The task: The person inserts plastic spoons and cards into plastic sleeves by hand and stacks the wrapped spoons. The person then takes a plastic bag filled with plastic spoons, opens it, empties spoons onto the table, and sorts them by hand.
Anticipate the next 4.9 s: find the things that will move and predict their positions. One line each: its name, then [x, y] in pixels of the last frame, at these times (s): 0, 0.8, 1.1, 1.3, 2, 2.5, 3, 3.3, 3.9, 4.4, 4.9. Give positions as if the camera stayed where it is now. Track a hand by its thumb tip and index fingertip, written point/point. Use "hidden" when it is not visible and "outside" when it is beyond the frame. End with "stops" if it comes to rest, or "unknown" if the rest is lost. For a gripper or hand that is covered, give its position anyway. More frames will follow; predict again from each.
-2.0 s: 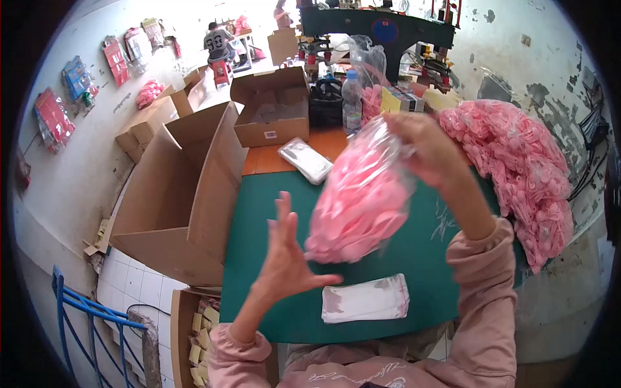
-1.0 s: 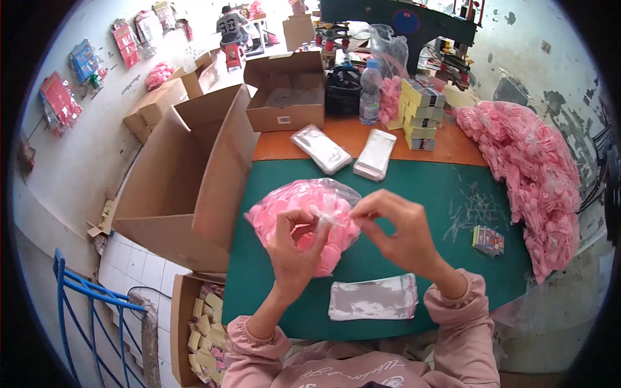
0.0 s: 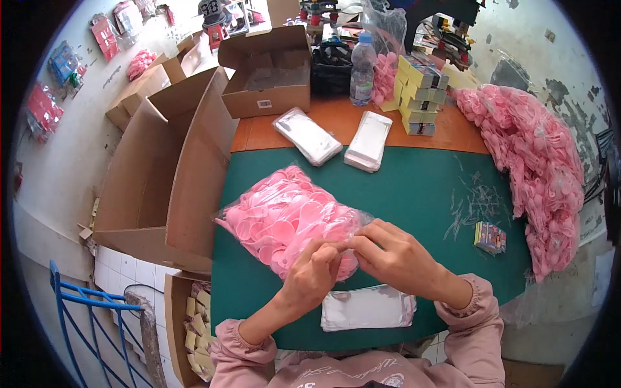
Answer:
clear plastic bag of pink spoons: [289, 221] [290, 220] [292, 221] [292, 221] [294, 223] [297, 225] [297, 224] [298, 225] [297, 223] [299, 241] [299, 234]
left hand: [337, 253]/[333, 255] [348, 269]/[352, 256] [342, 266]/[343, 254] [341, 266]/[342, 260] [354, 270]/[355, 263] [359, 266]/[360, 262] [363, 276]/[363, 270] [358, 269]/[363, 262] [320, 280]/[320, 269] [245, 197]/[242, 193] [198, 162]/[197, 178]
right hand: [365, 256]/[358, 246] [350, 259]/[355, 247] [352, 253]/[353, 241] [352, 256]/[349, 240] [366, 265]/[372, 254] [369, 264]/[373, 254] [372, 272]/[367, 256] [372, 264]/[370, 249] [387, 219]/[385, 215] [375, 246]/[374, 232] [372, 194]/[363, 187]

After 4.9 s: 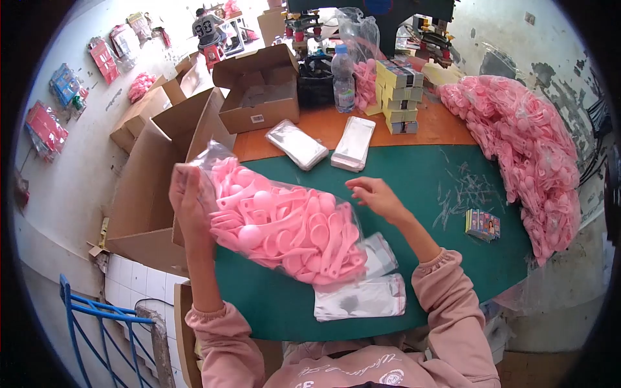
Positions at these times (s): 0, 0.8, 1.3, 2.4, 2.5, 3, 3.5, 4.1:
clear plastic bag of pink spoons: [283, 223] [279, 217] [269, 217] [267, 202] stops
bunch of pink spoons: hidden hidden hidden [365, 214] [368, 214] [369, 209] [361, 212] [432, 169]
left hand: [197, 166]/[197, 179] [314, 269]/[317, 236] [301, 273]/[299, 235] [293, 230]/[292, 209] stops
right hand: [354, 190]/[347, 185] [378, 253]/[375, 234] [392, 289]/[403, 254] [370, 233]/[371, 209] [373, 230]/[371, 208] [373, 225]/[376, 202] [367, 230]/[370, 206] [431, 174]/[431, 164]

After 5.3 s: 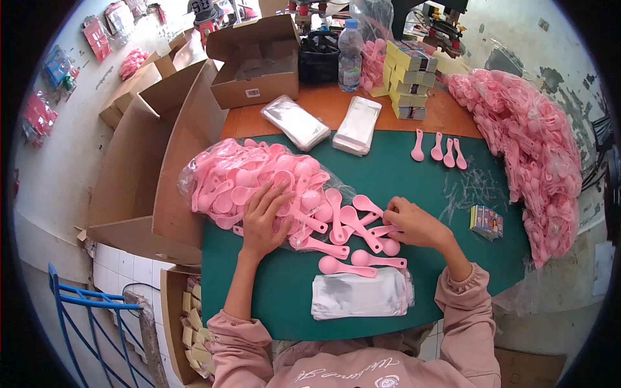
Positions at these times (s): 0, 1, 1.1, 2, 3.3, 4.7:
bunch of pink spoons: [361, 223] [405, 156] [421, 142] [427, 155] hidden hidden
bunch of pink spoons: [371, 258] [371, 258] [371, 258] [374, 202] [421, 147] [432, 155]
right hand: [397, 234]/[388, 223] [411, 173]/[415, 168] [425, 151]/[430, 146] [373, 217]/[379, 208] [430, 159]/[433, 148] [376, 238]/[376, 216]

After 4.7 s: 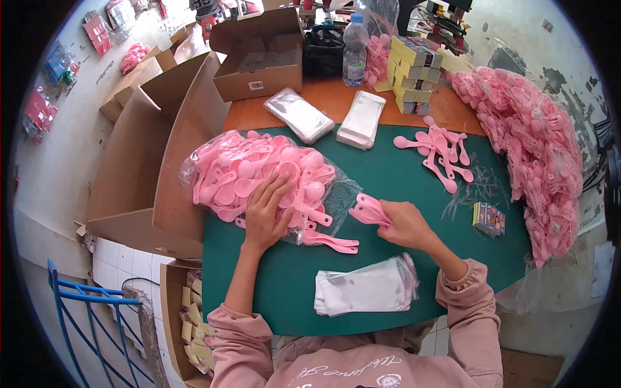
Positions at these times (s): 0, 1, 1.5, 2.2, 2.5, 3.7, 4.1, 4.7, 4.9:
bunch of pink spoons: [370, 211] [440, 140] hidden hidden hidden hidden hidden hidden hidden
bunch of pink spoons: hidden hidden hidden [406, 233] [400, 225] [439, 136] hidden hidden hidden
bunch of pink spoons: hidden hidden hidden [365, 210] [365, 210] [365, 210] [354, 218] [373, 219] [384, 203]
left hand: [292, 207]/[291, 183] [270, 193]/[266, 168] [248, 177]/[247, 162] [238, 174]/[234, 158] stops
right hand: [380, 232]/[380, 210] [406, 157]/[406, 146] [308, 218]/[290, 193] [419, 241]/[416, 224] [400, 247]/[403, 221] [437, 144]/[443, 136] [375, 217]/[363, 195] [389, 222]/[384, 214] [393, 219]/[390, 219]

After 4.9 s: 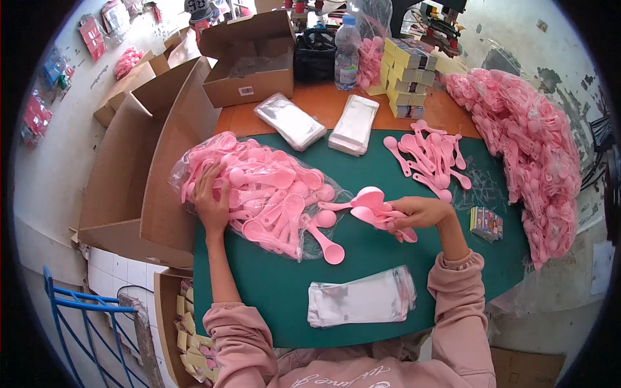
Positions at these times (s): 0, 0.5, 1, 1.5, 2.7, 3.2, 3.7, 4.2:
bunch of pink spoons: [378, 211] [424, 136] hidden hidden hidden hidden hidden hidden
bunch of pink spoons: hidden hidden hidden [367, 244] [320, 241] [339, 235] [431, 123] hidden
right hand: [388, 228]/[384, 228] [431, 147]/[440, 132] [301, 228]/[293, 195] [376, 242]/[362, 214] [334, 255]/[335, 234] [350, 240]/[356, 227] [434, 132]/[443, 128] [320, 232]/[309, 223]

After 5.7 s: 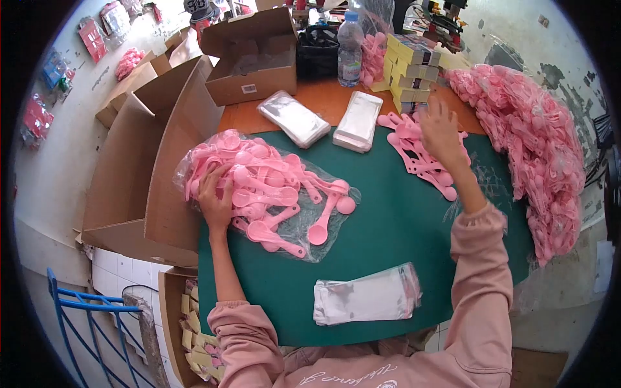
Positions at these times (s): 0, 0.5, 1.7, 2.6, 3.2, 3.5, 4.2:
clear plastic bag of pink spoons: hidden [259, 187] [255, 191] [264, 192] [277, 185] [274, 188] [271, 201]
bunch of pink spoons: hidden hidden [349, 234] [427, 117] hidden hidden hidden
right hand: [419, 129]/[421, 119] [310, 200]/[301, 170] [368, 245]/[361, 233] [429, 134]/[434, 125] [394, 234]/[384, 203] [389, 249]/[376, 208] [375, 254]/[371, 225]

